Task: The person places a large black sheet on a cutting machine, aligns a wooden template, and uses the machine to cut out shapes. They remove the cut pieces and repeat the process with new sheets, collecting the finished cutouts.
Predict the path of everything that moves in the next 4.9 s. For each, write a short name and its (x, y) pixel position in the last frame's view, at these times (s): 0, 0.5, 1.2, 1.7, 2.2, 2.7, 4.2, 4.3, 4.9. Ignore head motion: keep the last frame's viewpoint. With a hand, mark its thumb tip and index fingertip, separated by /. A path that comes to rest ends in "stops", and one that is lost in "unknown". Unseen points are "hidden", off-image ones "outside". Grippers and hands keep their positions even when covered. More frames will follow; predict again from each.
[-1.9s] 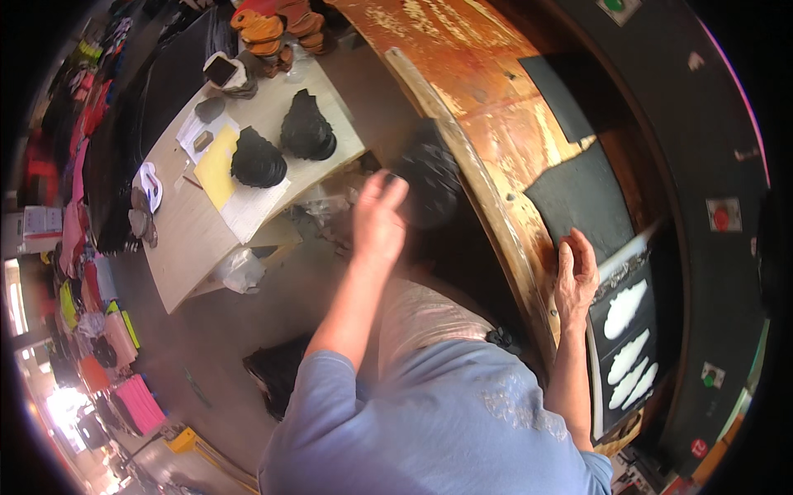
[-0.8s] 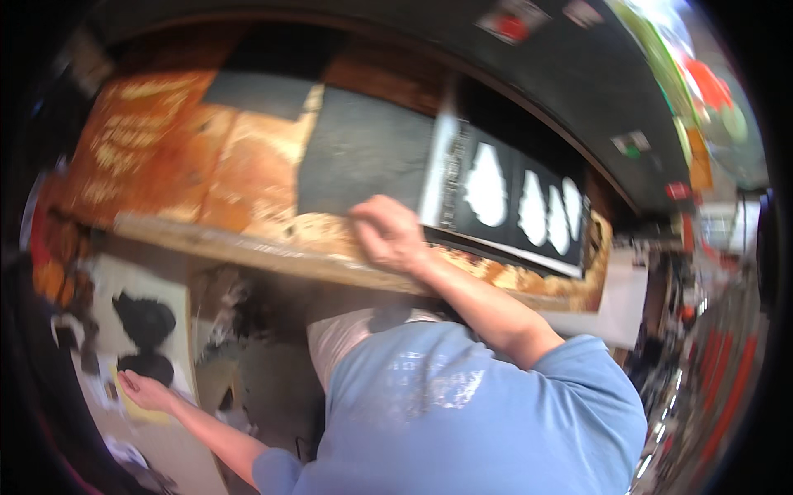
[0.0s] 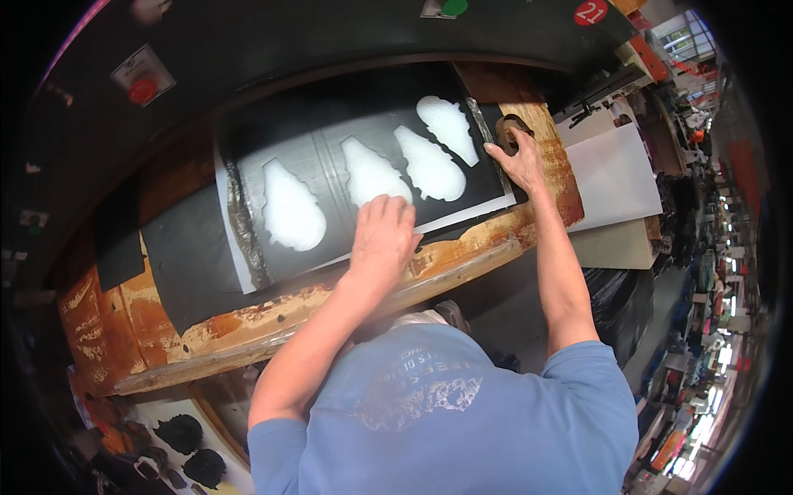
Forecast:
brown cutting die template marked 245: (512, 134) (512, 138) (442, 138) (282, 176) (286, 178) (281, 183) hidden hidden (323, 292)
large black sheet: (347, 167) (355, 189) (346, 203) (355, 211) (355, 211) (359, 193) (356, 250) (361, 260) (407, 307)
worn wooden sliding table: (335, 247) (335, 247) (335, 247) (335, 247) (335, 247) (333, 262) (332, 256) (338, 269) (379, 336)
left hand: (416, 236)/(409, 209) (419, 266)/(403, 254) (272, 231)/(265, 210) (267, 225)/(248, 193) (258, 209)/(250, 178) (325, 292)/(326, 285) (338, 270)/(329, 285) (347, 287)/(339, 302) (344, 367)/(338, 355)
right hand: (486, 149)/(509, 126) (499, 160)/(520, 127) (434, 172)/(442, 133) (302, 226)/(294, 147) (326, 239)/(310, 177) (372, 211)/(373, 185) (428, 224)/(436, 227) (437, 238)/(443, 244) (332, 332)/(320, 282)

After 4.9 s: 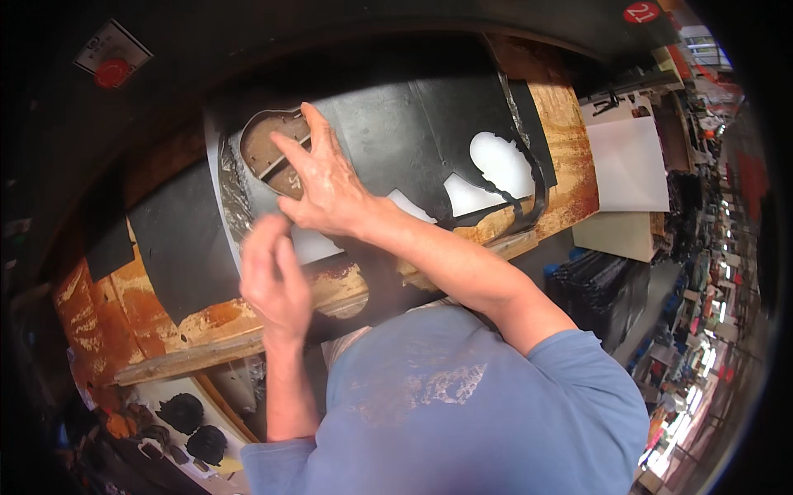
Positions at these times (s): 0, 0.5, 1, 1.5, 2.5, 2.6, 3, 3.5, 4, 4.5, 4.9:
brown cutting die template marked 245: (280, 151) (395, 113) (391, 117) (378, 119) (378, 119) (378, 119) (378, 119) (343, 109) (417, 87) (413, 88) (407, 90)
large black sheet: (378, 167) (378, 167) (378, 167) (380, 177) (374, 210) (374, 211) (340, 200) (351, 145) stops
worn wooden sliding table: (341, 247) (341, 247) (341, 247) (363, 216) (352, 215) (353, 216) (345, 219) stops
left hand: (288, 237)/(282, 220) (286, 192)/(271, 165) (277, 195)/(267, 171) (369, 256)/(367, 258) (340, 210)/(330, 210) (340, 210)/(329, 208) (330, 241)/(324, 234) (300, 151)/(293, 122) (302, 152)/(294, 121) (302, 150)/(295, 123) (301, 192)/(298, 169)
right hand: (282, 198)/(277, 133) (392, 155)/(395, 105) (391, 161)/(400, 106) (448, 120)/(457, 95) (456, 175)/(456, 170) (457, 175)/(455, 169) (420, 159)/(424, 139) (340, 147)/(343, 96) (393, 108)/(429, 71) (386, 116)/(422, 81) (382, 120)/(417, 76)

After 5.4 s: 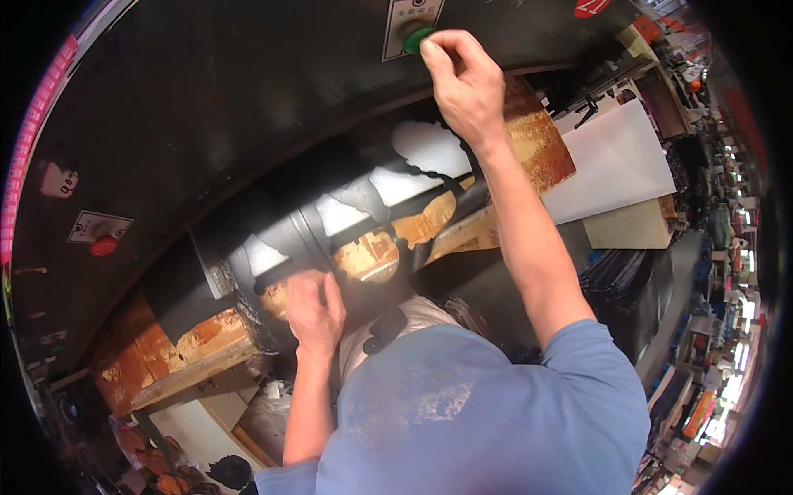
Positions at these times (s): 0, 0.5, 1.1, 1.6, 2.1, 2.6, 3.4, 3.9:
brown cutting die template marked 245: hidden hidden hidden (358, 130) (372, 120) (416, 121) (426, 128) (426, 128)
large black sheet: (316, 229) (339, 239) (326, 232) (297, 218) (298, 199) (304, 203) (288, 208) (305, 194)
bundle of black patterned cutouts: (240, 199) (240, 199) (240, 199) (240, 199) (240, 199) (240, 199) (259, 163) (321, 111)
worn wooden sliding table: (335, 260) (335, 256) (320, 260) (297, 273) (316, 260) stops
left hand: (328, 277)/(323, 279) (318, 255)/(313, 262) (318, 250)/(309, 258) (329, 278)/(321, 286) (237, 243)/(215, 228) (208, 223)/(212, 220) (200, 218)/(195, 210) (254, 189)/(261, 192)
right hand: (429, 46)/(433, 48) (445, 181)/(450, 184) (444, 178)/(448, 181) (377, 146)/(392, 104) (368, 142)/(375, 97) (411, 136)/(419, 105) (274, 180)/(271, 181) (342, 129)/(333, 111)

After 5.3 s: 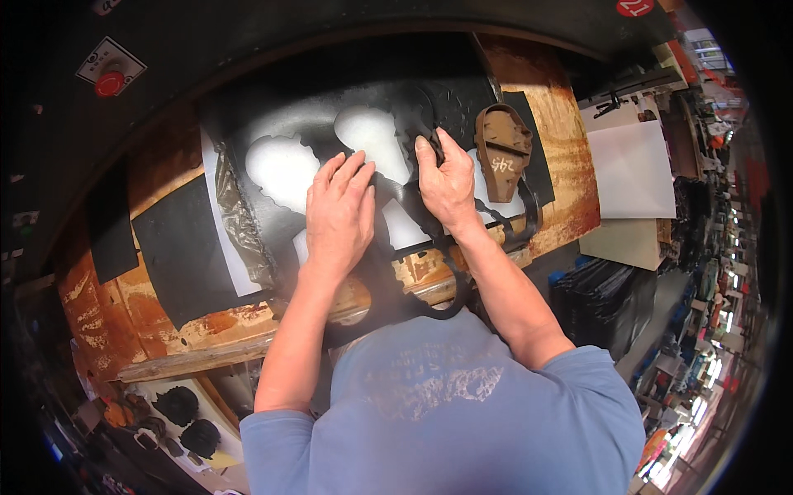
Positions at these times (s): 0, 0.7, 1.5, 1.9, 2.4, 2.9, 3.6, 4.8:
bundle of black patterned cutouts: (419, 124) (363, 145) (377, 141) (618, 134) (437, 121) (456, 118) (443, 120) (409, 170)
left hand: (367, 191)/(370, 162) (385, 170)/(372, 153) (345, 154)/(342, 134) (369, 165)/(374, 154) (391, 130)/(394, 136) (397, 124)/(401, 128) (390, 115)/(412, 122) (396, 164)/(391, 140)
right hand: (418, 139)/(416, 133) (434, 130)/(426, 120) (390, 185)/(395, 182) (596, 144)/(590, 155) (433, 151)/(448, 154) (461, 121)/(496, 103) (429, 135)/(463, 106) (417, 186)/(422, 147)

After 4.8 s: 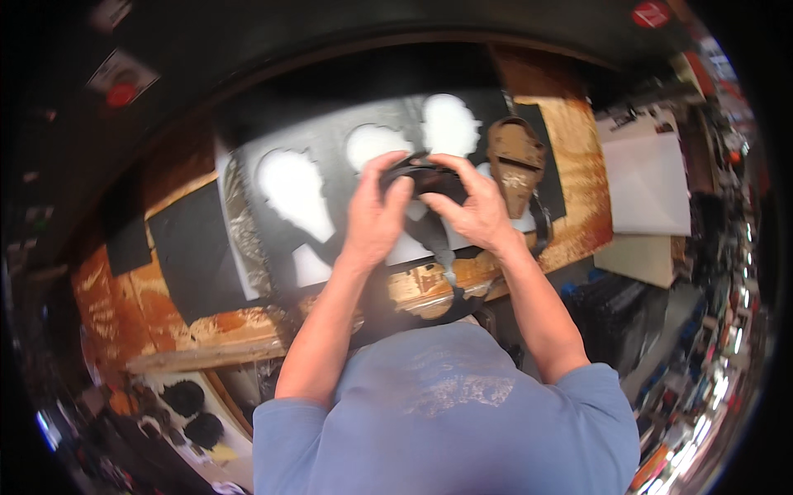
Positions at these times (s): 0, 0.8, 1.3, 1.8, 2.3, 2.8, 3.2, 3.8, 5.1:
brown cutting die template marked 245: (515, 161) (515, 161) (515, 161) (515, 161) (515, 161) (486, 146) (477, 140) (462, 133) (457, 111)
bundle of black patterned cutouts: (421, 181) (272, 300) (199, 438) (198, 432) stops
left hand: (406, 177)/(402, 152) (253, 325)/(239, 304) (204, 449)/(201, 448) (207, 433)/(205, 436) (148, 282)/(144, 268) (350, 175)/(328, 146) (323, 177)/(306, 154) (321, 171)/(303, 150) (358, 120)/(343, 105)
right hand: (427, 199)/(432, 159) (359, 209)/(325, 197) (386, 156)/(376, 150) (395, 171)/(378, 161) (322, 210)/(316, 192) (466, 191)/(509, 145) (445, 197)/(490, 137) (445, 196)/(464, 132) (434, 143)/(456, 117)

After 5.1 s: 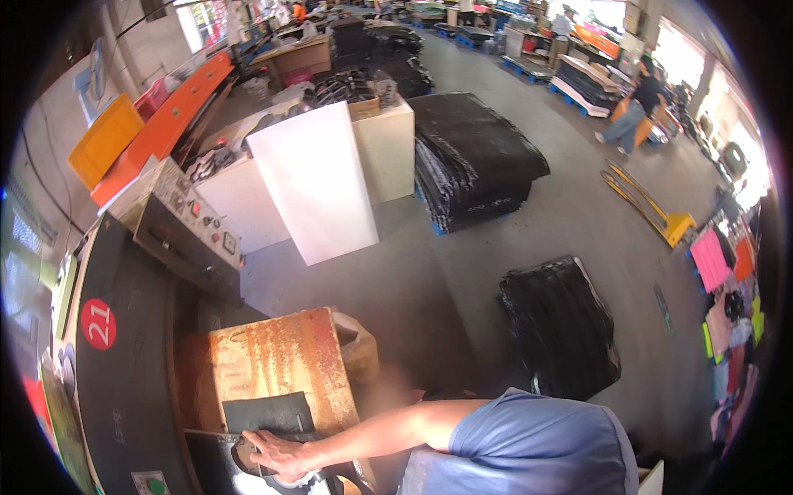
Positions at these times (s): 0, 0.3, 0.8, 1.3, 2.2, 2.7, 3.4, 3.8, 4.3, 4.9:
brown cutting die template marked 245: (254, 455) (243, 445) hidden hidden (282, 461) (279, 465) (277, 456) (279, 462) outside outside
large black sheet: (221, 468) (221, 468) (221, 468) (221, 468) (221, 468) outside outside outside outside outside
right hand: (280, 472)/(259, 455) (254, 467)/(239, 454) (250, 459)/(244, 435) (272, 476)/(254, 460) (310, 479)/(285, 464) (318, 473)/(287, 466) (301, 472)/(256, 441) (302, 473)/(253, 451) outside outside

